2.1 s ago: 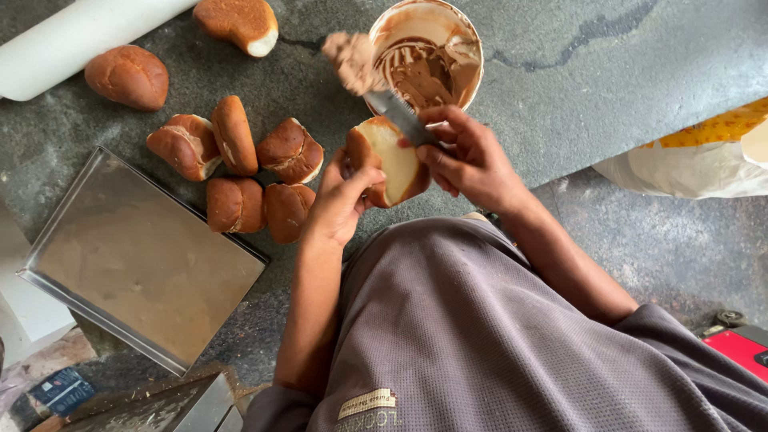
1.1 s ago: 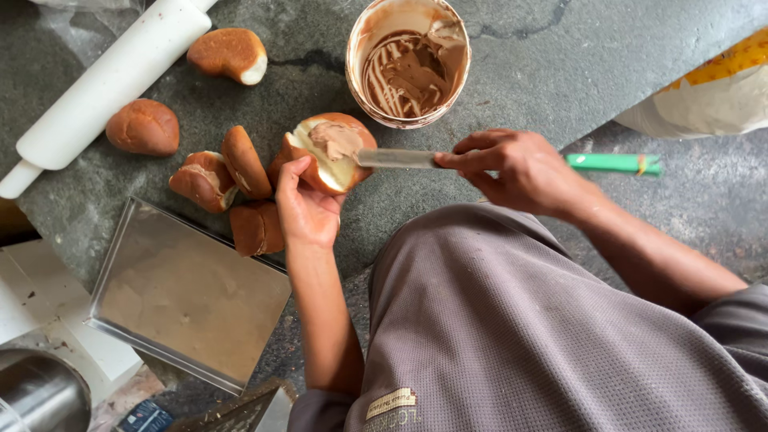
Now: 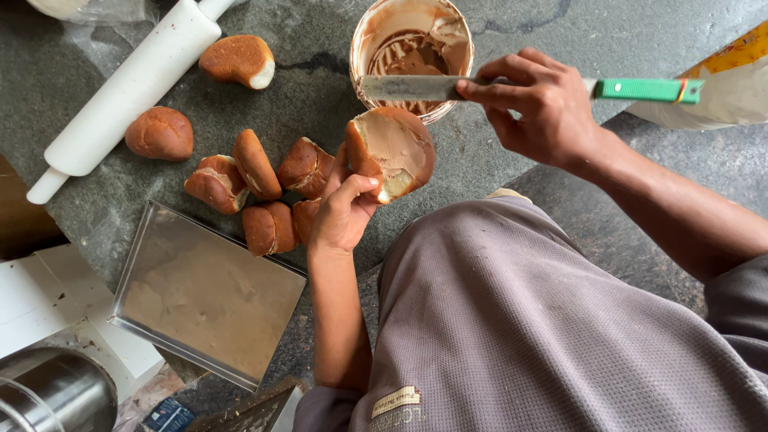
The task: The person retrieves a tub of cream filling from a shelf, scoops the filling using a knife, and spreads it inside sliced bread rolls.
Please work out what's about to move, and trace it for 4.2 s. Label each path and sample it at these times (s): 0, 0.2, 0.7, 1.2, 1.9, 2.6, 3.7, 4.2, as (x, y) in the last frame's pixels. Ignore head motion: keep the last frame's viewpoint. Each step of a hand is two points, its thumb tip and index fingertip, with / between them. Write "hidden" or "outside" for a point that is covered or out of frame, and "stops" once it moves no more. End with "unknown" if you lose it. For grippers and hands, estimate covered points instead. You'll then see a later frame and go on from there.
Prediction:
long knife with green handle: (504, 89) (507, 129) (500, 107) (500, 94) (416, 112) (397, 93) (485, 63) (423, 101)
sliced bread roll: (390, 154) (378, 153) (376, 147) (372, 140) (342, 161) (335, 156) (263, 119) (263, 119)
sliced bread roll: (238, 60) (238, 60) (238, 60) (238, 60) (238, 60) (238, 60) (251, 78) (357, 187)
left hand: (370, 181)/(366, 132) (359, 179)/(359, 131) (360, 172)/(348, 123) (352, 168)/(341, 123) (285, 187)/(300, 141) (310, 156)/(314, 135) (248, 88)/(233, 86) (333, 181)/(346, 164)
right hand: (480, 95)/(459, 93) (477, 131)/(456, 132) (468, 120)/(443, 115) (468, 109)/(437, 106) (436, 142)/(417, 113) (415, 137)/(403, 104) (493, 90)/(486, 59) (441, 124)/(426, 96)

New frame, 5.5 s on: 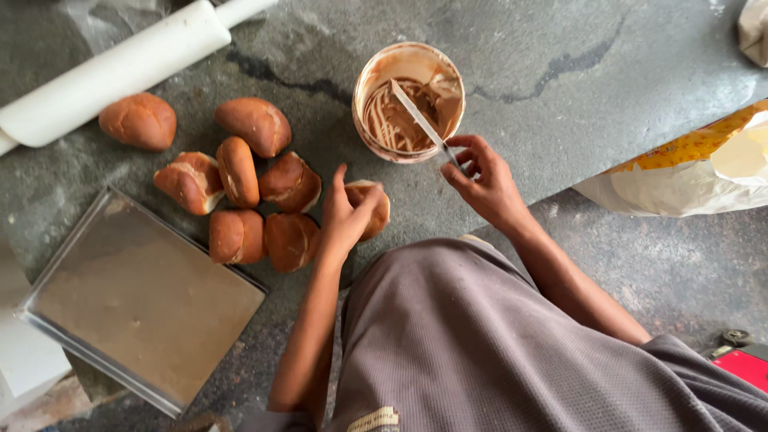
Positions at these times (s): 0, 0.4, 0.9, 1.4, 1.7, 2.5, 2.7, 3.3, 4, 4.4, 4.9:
long knife with green handle: (446, 150) (489, 155) (536, 197) (516, 194) (479, 192) (427, 170) (424, 163) (443, 189) (477, 175) (494, 154) (492, 171)
tub of chocolate cream: (408, 102) (433, 93) (476, 116) (454, 114) (443, 115) (391, 77) stops
sliced bread roll: (366, 210) (396, 209) (396, 209) (396, 209) (396, 209) (389, 189) (379, 181) (357, 171) (354, 169) (368, 180) (362, 176)
left hand: (379, 190)/(342, 160) (408, 120)/(386, 107) (464, 164)/(447, 137) (444, 153)/(420, 131) (420, 148)/(399, 134) (386, 190)/(363, 176) (369, 182)/(360, 162) (320, 166)/(342, 154) (326, 172)/(330, 141) (341, 184)/(347, 149) (339, 171)/(351, 149)
right hand: (442, 168)/(446, 142) (481, 166)/(476, 139) (502, 180)/(489, 154) (498, 185)/(478, 156) (473, 186)/(458, 179) (432, 189)/(422, 164) (423, 182)/(418, 163) (430, 192)/(414, 170) (459, 181)/(435, 173) (479, 161)/(449, 156) (464, 174)/(445, 165)

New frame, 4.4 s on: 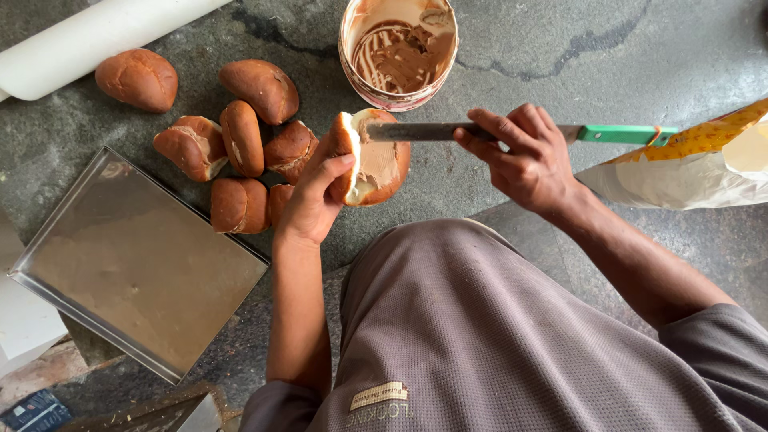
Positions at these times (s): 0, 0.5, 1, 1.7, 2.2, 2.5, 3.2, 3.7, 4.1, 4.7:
long knife with green handle: (504, 132) (502, 150) (502, 182) (432, 125) (470, 129) (502, 117) (524, 98) (502, 95) (557, 84) (549, 168)
tub of chocolate cream: (397, 48) (397, 48) (397, 48) (397, 48) (397, 48) (397, 48) (397, 48) (397, 48) (455, 30) (514, 67)
sliced bread roll: (370, 156) (364, 151) (332, 153) (388, 156) (307, 84) (195, 9) (206, 41) stops
sliced bread roll: (137, 79) (137, 79) (137, 79) (137, 79) (137, 79) (137, 79) (114, 72) (363, 162) (409, 164) (409, 164)
left hand: (343, 158)/(350, 121) (342, 143)/(353, 122) (310, 144)/(313, 130) (358, 148)/(371, 126) (270, 82)/(270, 70) (98, 25)/(117, 26) (119, 69)/(90, 94) (369, 136)/(336, 102) (438, 63)/(407, 51) (517, 114)/(507, 84)
right hand: (488, 139)/(457, 132) (471, 152)/(453, 142) (459, 194)/(436, 187) (421, 150)/(414, 135) (436, 158)/(436, 147) (463, 140)/(462, 131) (490, 111)/(488, 103) (480, 109)/(473, 94) (551, 117)/(553, 78) (537, 154)/(527, 114)

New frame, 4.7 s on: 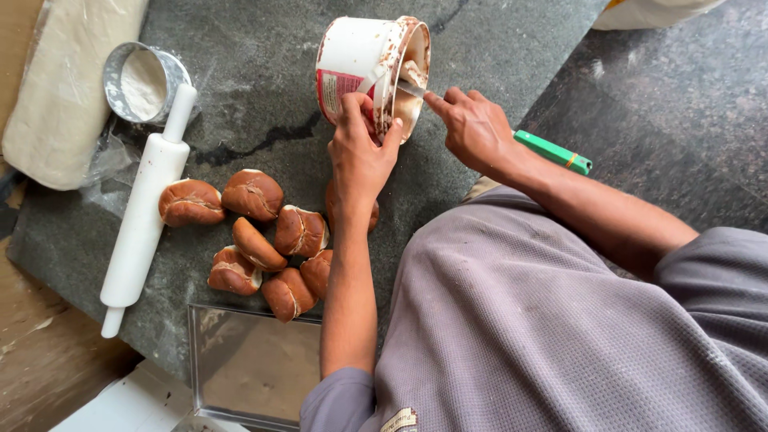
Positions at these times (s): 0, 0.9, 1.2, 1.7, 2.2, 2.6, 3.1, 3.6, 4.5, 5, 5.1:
long knife with green handle: (480, 125) (424, 141) (405, 128) (353, 171) (339, 168) (361, 185) (420, 146) (391, 116) outside (312, 69) (311, 109)
tub of chocolate cream: (373, 77) (296, 93) (282, 84) stops
sliced bread roll: (370, 212) (370, 212) (341, 204) (322, 207) (301, 215) (280, 220) (264, 232) (293, 238) (303, 257) (287, 255) (283, 253)
left hand: (399, 120)/(368, 106) (299, 150)/(288, 147) (360, 203)/(313, 185) (351, 199)/(312, 183) (295, 216)/(291, 183) (261, 219)/(278, 184) (256, 228)/(260, 196) (300, 247)/(282, 192) (319, 246)/(294, 206) (295, 243)/(282, 213) (286, 242)/(280, 212)
right hand: (459, 120)/(426, 92) (419, 140)/(404, 120) (405, 143)/(389, 111) (362, 188)/(340, 152) (358, 182)/(337, 160) (367, 195)/(338, 188) (408, 168)/(388, 173) (398, 118)/(368, 139) (321, 19)/(323, 21) (326, 79)/(309, 66) (337, 115)/(313, 99)

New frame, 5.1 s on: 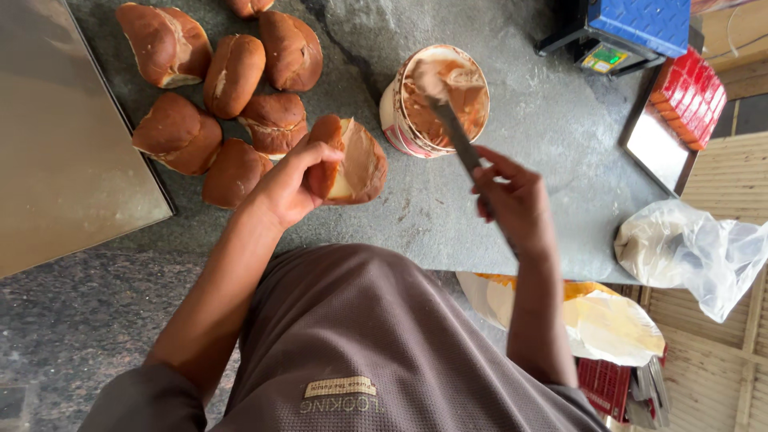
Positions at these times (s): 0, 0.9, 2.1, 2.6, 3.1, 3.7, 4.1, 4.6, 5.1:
long knife with green handle: (468, 154) (480, 209) (512, 190) (458, 234) (488, 166) (485, 207) (480, 226) (447, 204) (448, 230)
sliced bread roll: (347, 160) (366, 156) (389, 177) (360, 150) (365, 146) (376, 151) (338, 123) outside outside
left hand: (335, 153)/(341, 132) (358, 163)/(367, 113) (374, 177)/(388, 135) (350, 142)/(356, 120) (337, 119)/(354, 111) (355, 119)/(374, 115) (321, 105)/(325, 77) outside outside
right hand: (475, 177)/(472, 153) (466, 212)/(455, 189) (502, 193)/(492, 174) (435, 238)/(425, 215) (476, 189)/(487, 167) (481, 231)/(487, 202) (475, 238)/(479, 212) (451, 190)/(446, 186) (451, 215)/(444, 215)

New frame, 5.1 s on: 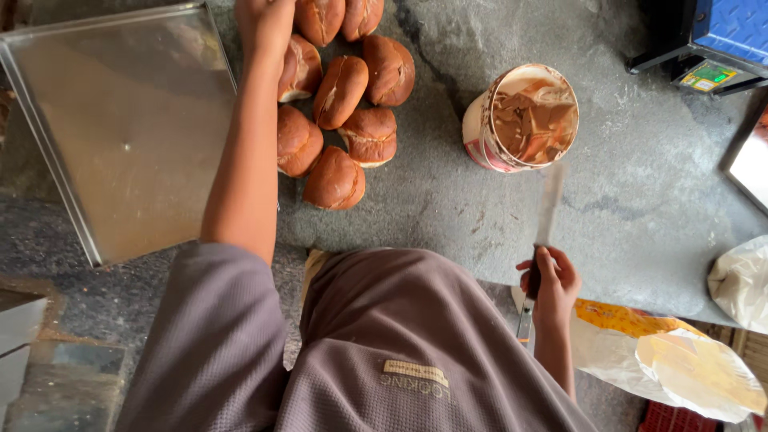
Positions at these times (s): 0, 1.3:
tub of chocolate cream: (521, 118) (536, 150)
sliced bread roll: (318, 18) (376, 25)
left hand: outside/(272, 4) (523, 155)/(497, 129)
right hand: (541, 250)/(532, 248) (533, 274)/(548, 253)

